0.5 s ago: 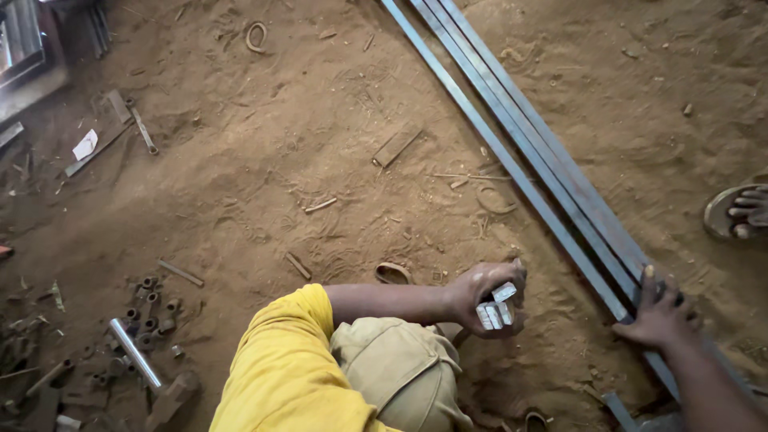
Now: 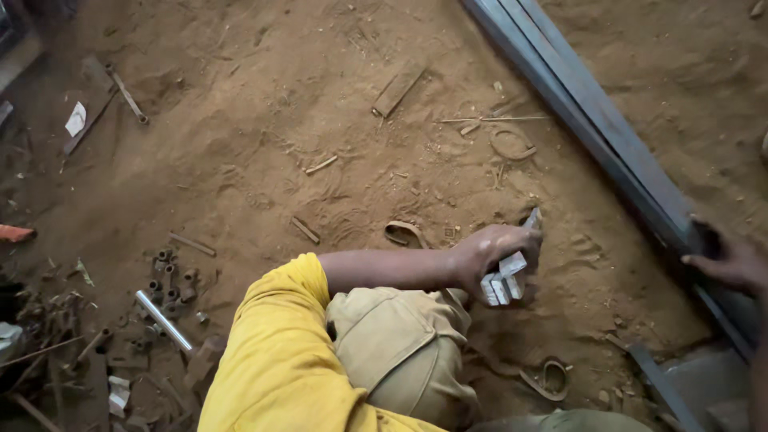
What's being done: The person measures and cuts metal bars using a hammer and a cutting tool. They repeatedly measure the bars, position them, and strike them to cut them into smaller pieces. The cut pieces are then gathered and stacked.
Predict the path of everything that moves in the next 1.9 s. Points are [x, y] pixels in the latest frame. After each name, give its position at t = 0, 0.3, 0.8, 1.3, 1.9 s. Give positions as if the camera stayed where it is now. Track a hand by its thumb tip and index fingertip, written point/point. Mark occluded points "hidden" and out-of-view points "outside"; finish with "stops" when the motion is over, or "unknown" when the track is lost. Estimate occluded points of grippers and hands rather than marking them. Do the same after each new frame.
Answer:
bundle of short cut metal bars: [509, 274] [495, 281] [491, 279] [492, 274] [515, 297]
bunch of long blue-grey metal bars: [606, 144] [598, 128] [599, 149] [587, 152] [577, 158]
left hand: [529, 296]/[528, 269] [508, 303]/[517, 270] [520, 300]/[510, 272] [516, 297]/[510, 271] [530, 312]/[535, 289]
right hand: [672, 247]/[689, 201] [660, 251]/[715, 220] [651, 277]/[699, 236] [659, 261]/[693, 213] [665, 269]/[684, 240]

